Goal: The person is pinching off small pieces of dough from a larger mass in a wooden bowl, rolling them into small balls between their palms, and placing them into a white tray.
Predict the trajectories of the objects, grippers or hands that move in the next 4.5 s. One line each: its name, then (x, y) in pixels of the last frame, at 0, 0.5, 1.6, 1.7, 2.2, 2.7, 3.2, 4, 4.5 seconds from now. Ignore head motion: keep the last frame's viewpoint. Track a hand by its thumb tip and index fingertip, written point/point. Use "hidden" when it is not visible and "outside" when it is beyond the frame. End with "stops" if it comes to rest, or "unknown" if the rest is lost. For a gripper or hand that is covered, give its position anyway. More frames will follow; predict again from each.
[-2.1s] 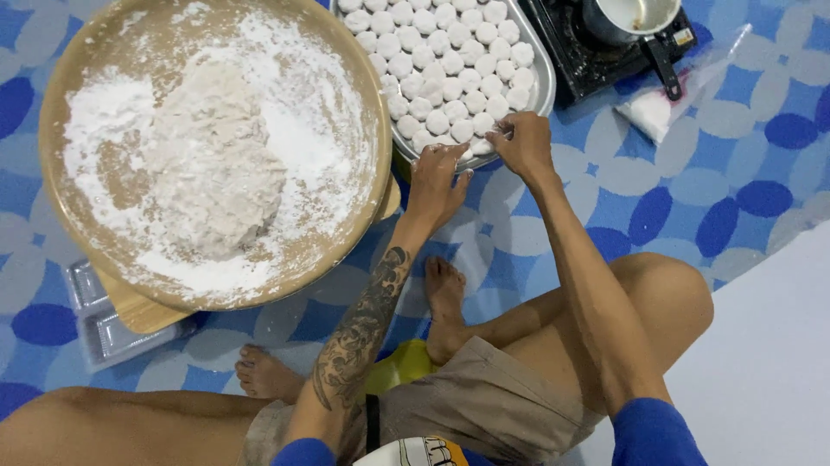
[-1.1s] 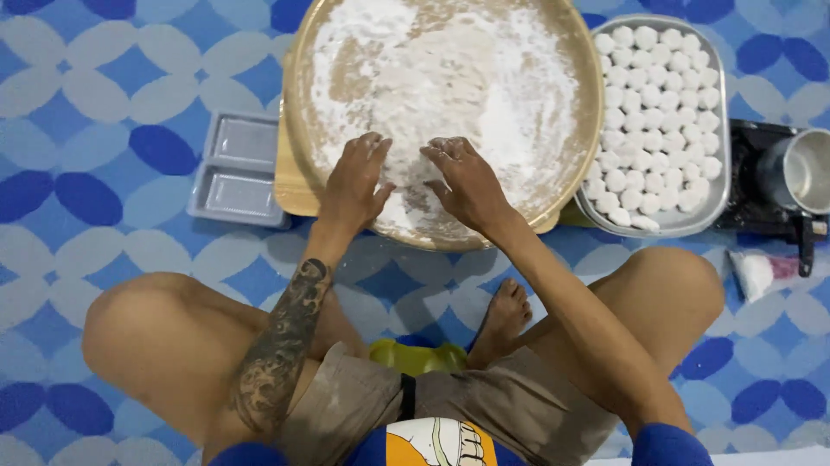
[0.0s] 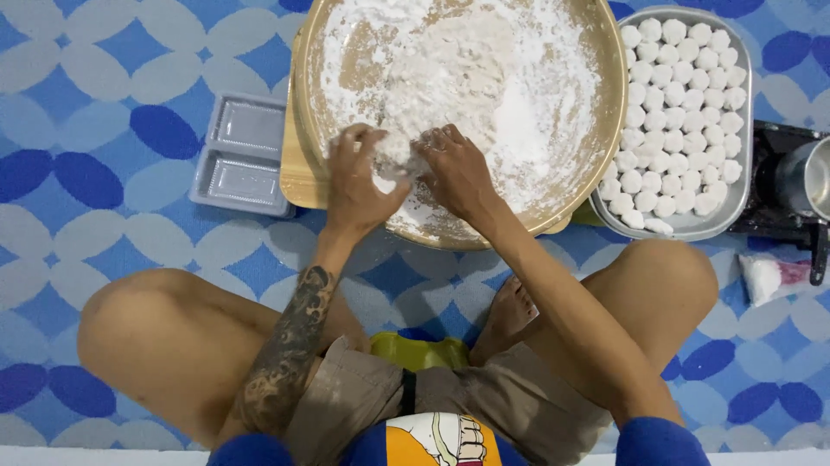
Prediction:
small white dough piece: hidden hidden hidden hidden (391, 169) (369, 184) (317, 182) hidden hidden
left hand: (405, 175)/(388, 135) (405, 163)/(377, 154) (386, 191)/(380, 134) (387, 188)/(397, 142) (385, 181)/(382, 159) (378, 191)/(367, 177) (327, 187)/(319, 169) (407, 190)/(360, 119) (385, 169)/(394, 152)
right hand: (424, 177)/(414, 152) (411, 178)/(414, 155) (419, 172)/(416, 162) (419, 175)/(416, 162) (419, 172)/(416, 164) (424, 172)/(419, 165) (422, 179)/(420, 156) (436, 173)/(432, 156) (471, 178)/(475, 156)

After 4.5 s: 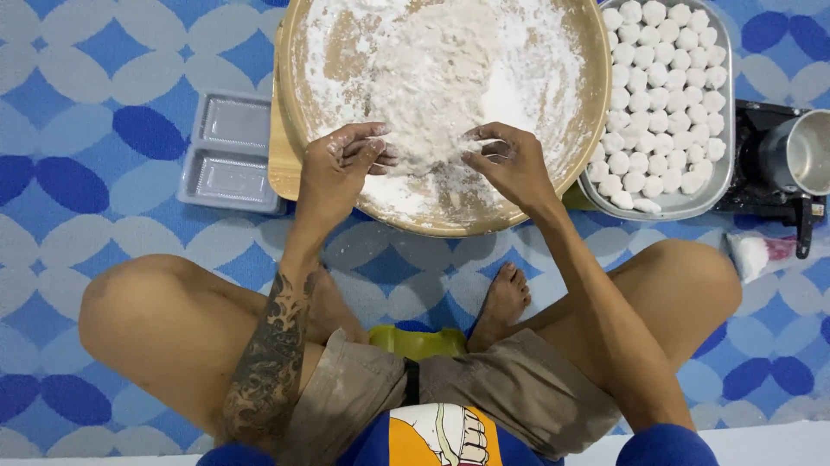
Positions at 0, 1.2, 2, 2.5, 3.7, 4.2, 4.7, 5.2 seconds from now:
small white dough piece: hidden (501, 153) (493, 143) (494, 142) (510, 134) (517, 125) (507, 138) (509, 132)
left hand: (378, 144)/(387, 128) (384, 142)/(389, 125) (404, 141)/(390, 130) (390, 151)/(385, 141) (388, 155)/(386, 146) stops
right hand: (463, 157)/(467, 136) (495, 162)/(497, 147) (488, 152)/(497, 143) (491, 152)/(491, 135) (504, 137)/(511, 131) (510, 130)/(517, 113) (504, 154)/(507, 133) (504, 131)/(506, 121)

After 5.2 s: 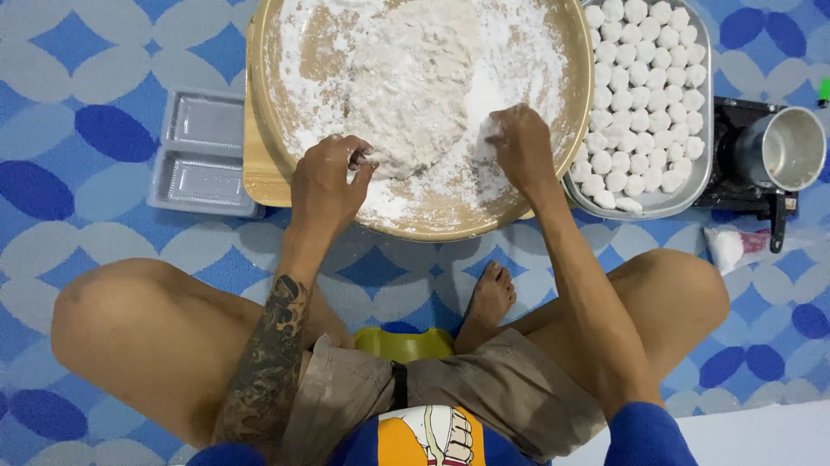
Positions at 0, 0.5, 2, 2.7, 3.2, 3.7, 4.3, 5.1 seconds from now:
small white dough piece: (493, 132) (488, 141) (483, 151) (500, 142) (493, 133) (484, 148) (489, 142) (488, 140)
right hand: (488, 131)/(490, 121) (482, 149)/(491, 144) (493, 153)/(488, 149) (485, 145)/(491, 139) (486, 144)/(494, 127) (487, 146)/(484, 148) (486, 142)/(489, 130) (485, 150)/(487, 134)

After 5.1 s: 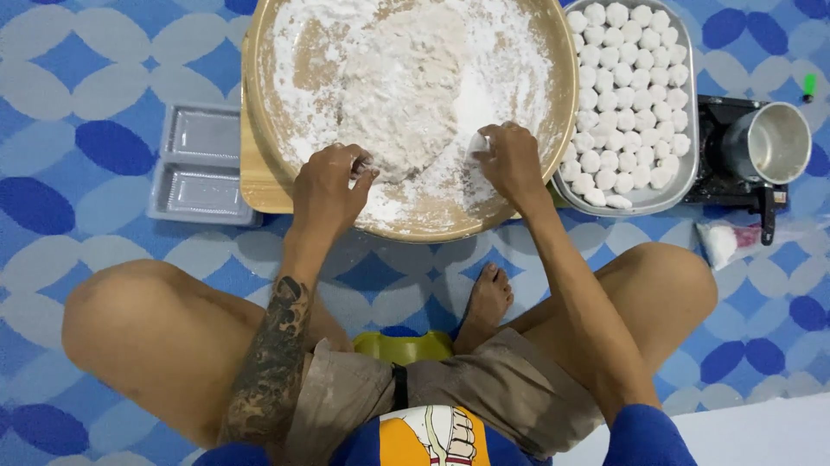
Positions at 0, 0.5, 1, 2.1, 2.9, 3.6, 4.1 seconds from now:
small white dough piece: (480, 144) (443, 135) (445, 133) (426, 160) (431, 166) (422, 138) (437, 124)
left hand: (366, 171)/(362, 162) (436, 146)/(432, 129) (436, 140)/(433, 121) (447, 164)/(451, 144) (446, 177)/(437, 163) (415, 131)/(424, 125) (442, 152)/(422, 114)
right hand: (477, 154)/(479, 138) (442, 154)/(458, 132) (443, 145)/(449, 127) (456, 158)/(459, 98) (460, 160)/(449, 106) (419, 155)/(415, 144) (444, 126)/(443, 119)

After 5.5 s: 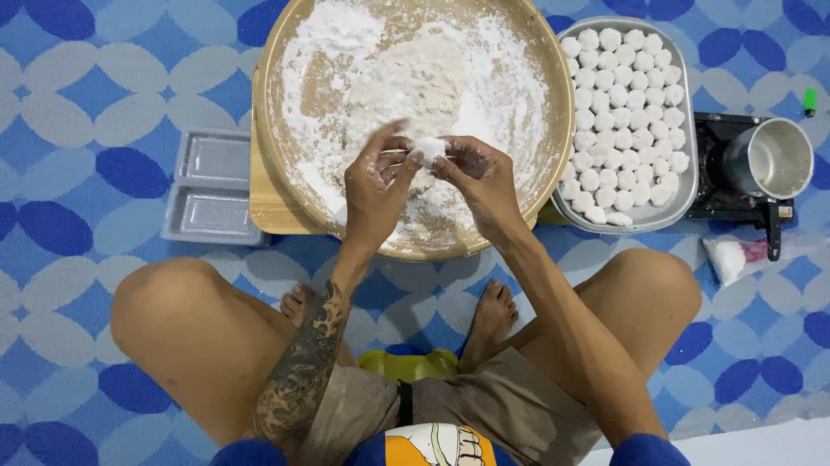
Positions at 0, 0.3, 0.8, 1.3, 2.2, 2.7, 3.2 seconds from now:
left hand: (416, 153)/(408, 129) (423, 160)/(413, 146) (427, 161)/(424, 142) (418, 156)/(412, 140) (420, 152)/(414, 144) (414, 155)/(409, 145) (425, 157)/(422, 132)

